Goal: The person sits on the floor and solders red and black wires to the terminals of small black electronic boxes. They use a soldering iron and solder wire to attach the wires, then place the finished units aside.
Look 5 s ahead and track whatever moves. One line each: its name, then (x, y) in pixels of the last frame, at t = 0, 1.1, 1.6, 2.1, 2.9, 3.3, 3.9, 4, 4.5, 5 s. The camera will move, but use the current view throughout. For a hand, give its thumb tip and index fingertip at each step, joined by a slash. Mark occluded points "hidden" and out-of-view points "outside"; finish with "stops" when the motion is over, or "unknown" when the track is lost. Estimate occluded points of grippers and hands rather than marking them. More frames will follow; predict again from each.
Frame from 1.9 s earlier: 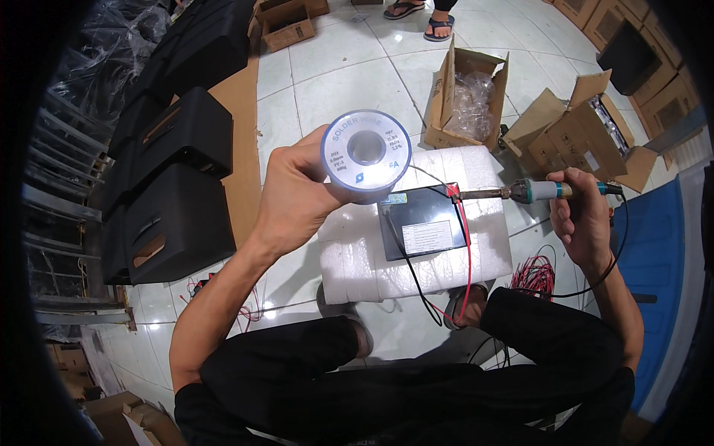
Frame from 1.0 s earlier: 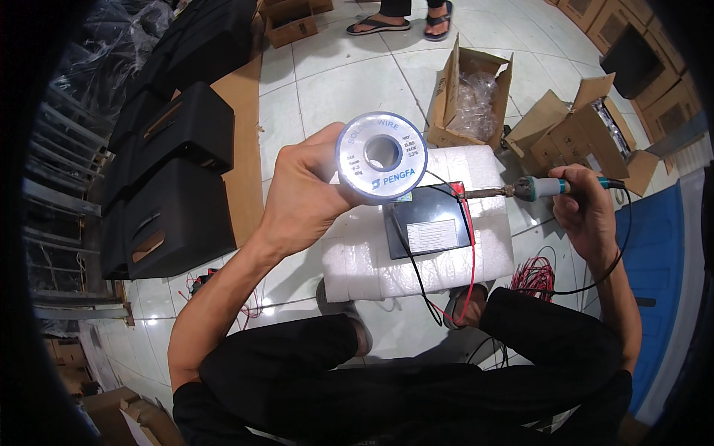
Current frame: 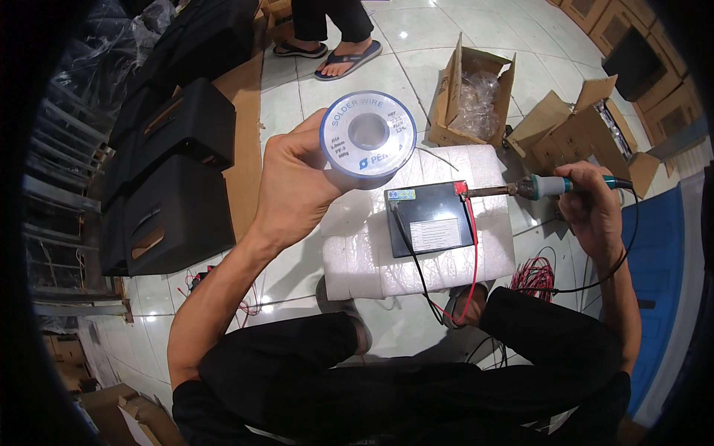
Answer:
blue solder wire spool: (368, 138) (398, 164) (398, 166) (399, 168) (387, 155) (382, 148) stops
left hand: (379, 182)/(378, 143) (394, 200)/(399, 157) stops
right hand: (578, 169)/(557, 174) (569, 156)/(551, 162) (571, 158)/(552, 162) (572, 158)/(553, 163) (571, 157)/(553, 162) (572, 155)/(554, 161) (573, 154)/(554, 160) (573, 155)/(554, 160) (576, 160)/(556, 163) (579, 169)/(558, 166)

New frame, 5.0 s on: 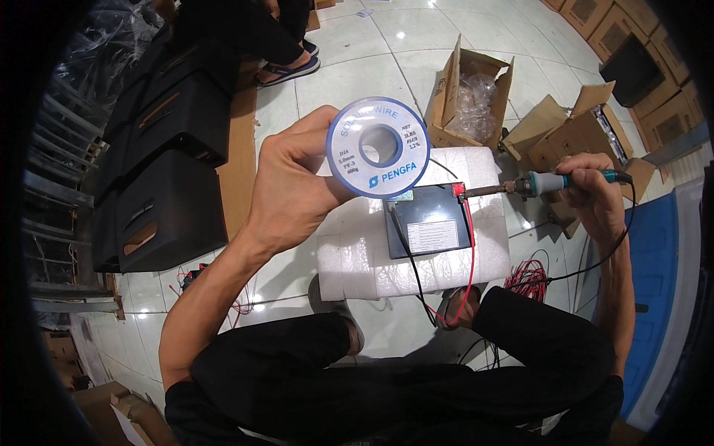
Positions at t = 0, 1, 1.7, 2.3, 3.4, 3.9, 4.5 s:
blue solder wire spool: (377, 147) (355, 130) (326, 142) (310, 172) (316, 180) (317, 182) (318, 190)
teal soldering iron: (544, 183) (560, 158) (561, 173) (507, 189) (505, 193) (504, 196) (499, 198)
left hand: (381, 188)/(382, 148) (372, 174)/(366, 130) (346, 177)/(340, 137) (317, 209)/(317, 170) (318, 219)/(318, 179) stops
right hand: (576, 173)/(556, 170) (599, 153)/(577, 148) (602, 164)/(579, 160) (555, 181)/(526, 179) (549, 181)/(522, 180) (546, 184)/(519, 184) (546, 189)/(519, 187)

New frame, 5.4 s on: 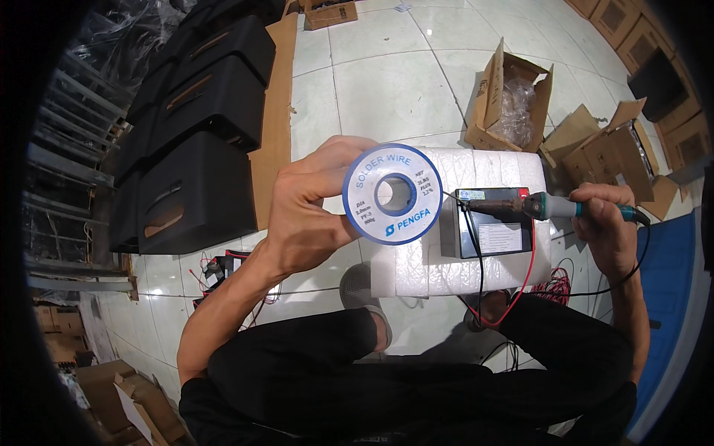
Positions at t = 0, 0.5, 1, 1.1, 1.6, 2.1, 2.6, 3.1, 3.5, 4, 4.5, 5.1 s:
blue solder wire spool: (393, 193) (395, 196) (359, 156) (362, 156) (391, 190) (394, 192) (394, 191) (398, 194) (380, 174) (372, 161) (371, 161) (375, 172)
left hand: (390, 219)/(395, 181) (393, 224)/(396, 186) (370, 193)/(362, 150) (372, 194)/(364, 152) (389, 218)/(392, 178) (391, 220)/(395, 181) (387, 218)/(394, 181) (392, 220)/(398, 187) (381, 207)/(383, 168) (378, 198)/(373, 158) stops

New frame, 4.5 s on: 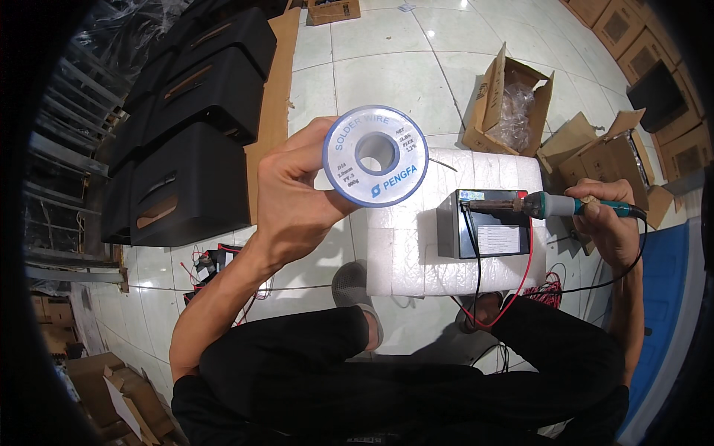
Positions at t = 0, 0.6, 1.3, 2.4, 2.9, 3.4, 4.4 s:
blue solder wire spool: (375, 156) (378, 167) (379, 159) (376, 160) (375, 160) (363, 151) (340, 135)
teal soldering iron: (552, 205) (553, 210) (553, 202) (553, 204) (554, 208) (553, 212) (573, 188)
right hand: (589, 209)/(566, 195) (590, 210)/(566, 197) (591, 202)/(565, 190) (591, 217)/(567, 195) (592, 225)/(568, 197) (591, 232)/(568, 203) (614, 208)/(587, 180)

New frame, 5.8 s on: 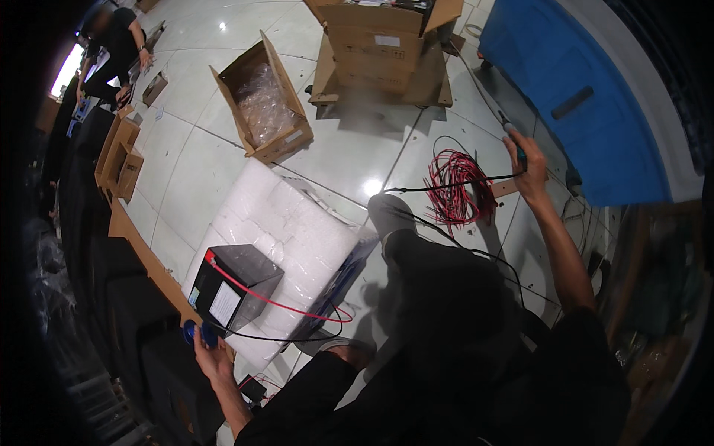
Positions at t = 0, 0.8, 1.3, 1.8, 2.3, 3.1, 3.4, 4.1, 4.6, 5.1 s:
blue solder wire spool: (200, 333) (256, 351) (281, 356) (272, 357) stops
teal soldering iron: (512, 136) (450, 123) (442, 127) hidden hidden hidden hidden hidden hidden hidden
black battery with red and black wires: (232, 288) (232, 288) (232, 288) (232, 288) (233, 282) (219, 298) (209, 313) stops
left hand: (196, 328)/(201, 323) (276, 359)/(284, 361) (276, 361)/(287, 368) (252, 357)/(241, 357) (276, 295)/(211, 264) (267, 288)/(211, 303) (256, 296)/(203, 321) stops
right hand: (505, 142)/(510, 131) (451, 125)/(452, 121) (453, 133)/(451, 121) (299, 186)/(324, 185) (263, 287)/(304, 257) (261, 314)/(280, 305) (253, 286)/(290, 296) (262, 292)/(301, 291) (259, 293)/(297, 291) (254, 285)/(279, 272)

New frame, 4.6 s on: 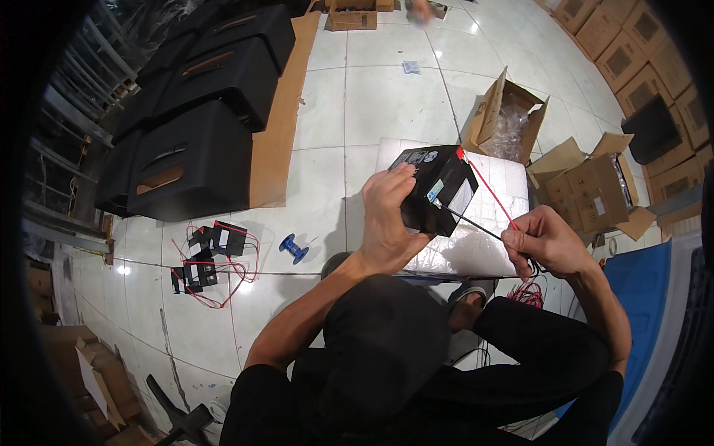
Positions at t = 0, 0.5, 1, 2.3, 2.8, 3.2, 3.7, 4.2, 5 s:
black battery with red and black wires: (435, 188) (436, 190) (434, 204) (466, 197) (469, 197) (469, 198) (476, 197) (471, 203) (455, 216)
left hand: (431, 220)/(414, 181) (431, 218)/(419, 182) (437, 233)/(405, 178) (472, 215)/(460, 165) (474, 214)/(463, 171) (473, 216)/(462, 166) (481, 228)/(462, 168) (471, 234)/(455, 170) (451, 252)/(431, 181)
right hand: (501, 235)/(515, 262) (508, 229)/(504, 238) (478, 268)/(496, 186) (505, 185)/(503, 196) (509, 178)/(505, 193) (514, 175)/(509, 191) (525, 174)/(524, 188) (519, 184)/(517, 193) (500, 215)/(507, 229)

